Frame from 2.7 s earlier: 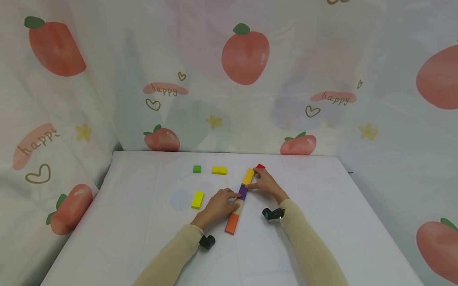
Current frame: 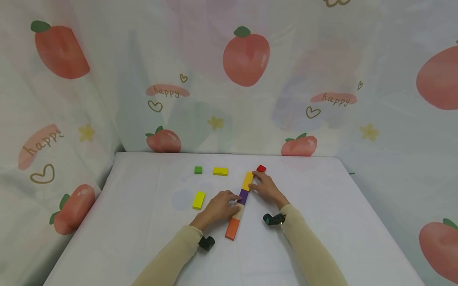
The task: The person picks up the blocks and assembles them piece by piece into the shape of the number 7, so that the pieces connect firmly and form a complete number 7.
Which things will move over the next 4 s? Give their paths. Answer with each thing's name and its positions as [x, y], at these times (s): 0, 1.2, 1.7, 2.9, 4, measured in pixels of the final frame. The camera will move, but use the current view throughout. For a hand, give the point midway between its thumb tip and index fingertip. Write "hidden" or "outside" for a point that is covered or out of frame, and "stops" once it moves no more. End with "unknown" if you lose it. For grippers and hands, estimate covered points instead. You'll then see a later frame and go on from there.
left hand: [249, 203] [252, 188] stops
right hand: [259, 178] [259, 178] [259, 178] [273, 168] [272, 168]

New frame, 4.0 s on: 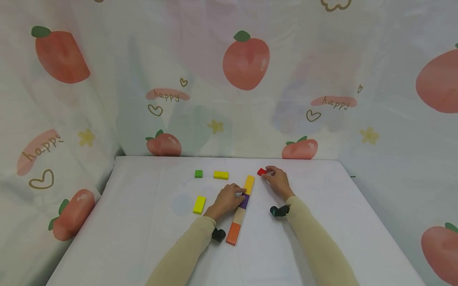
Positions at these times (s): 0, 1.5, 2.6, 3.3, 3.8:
small red block: [262, 172] [262, 169] [257, 171] [253, 171] [252, 171]
right hand: [272, 171] [272, 170] [267, 171] [263, 171] [262, 171]

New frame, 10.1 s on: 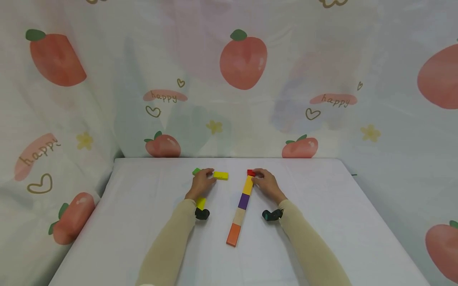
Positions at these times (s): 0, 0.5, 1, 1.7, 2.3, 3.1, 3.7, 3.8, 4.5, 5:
yellow rectangular block: [220, 176] [221, 176] [220, 176] [221, 178] [221, 177] [226, 175] [232, 175] [233, 174] [236, 174] [237, 173]
left hand: [223, 174] [224, 175] [223, 176] [223, 177] [224, 176] [228, 175] [233, 175] [235, 174] [238, 173] [239, 173]

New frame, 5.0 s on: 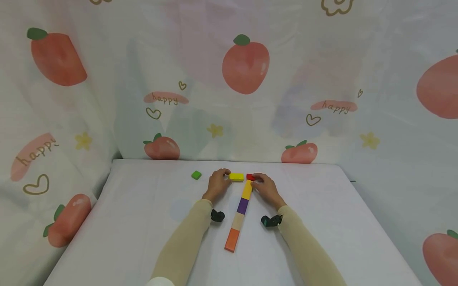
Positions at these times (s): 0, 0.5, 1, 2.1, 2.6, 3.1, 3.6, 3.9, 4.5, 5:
left hand: [238, 177] [241, 176] [242, 176] [240, 175] [239, 172] [236, 171] [229, 175] [221, 180] [207, 189] [204, 200]

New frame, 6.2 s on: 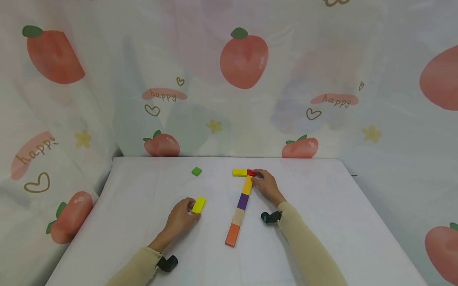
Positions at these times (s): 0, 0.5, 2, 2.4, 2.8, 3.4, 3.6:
yellow rectangular block: [199, 205] [199, 206] [199, 190] [202, 186] [204, 184] [208, 180] [211, 180]
left hand: [205, 208] [206, 209] [204, 191] [207, 187] [209, 184] [214, 181] [217, 180]

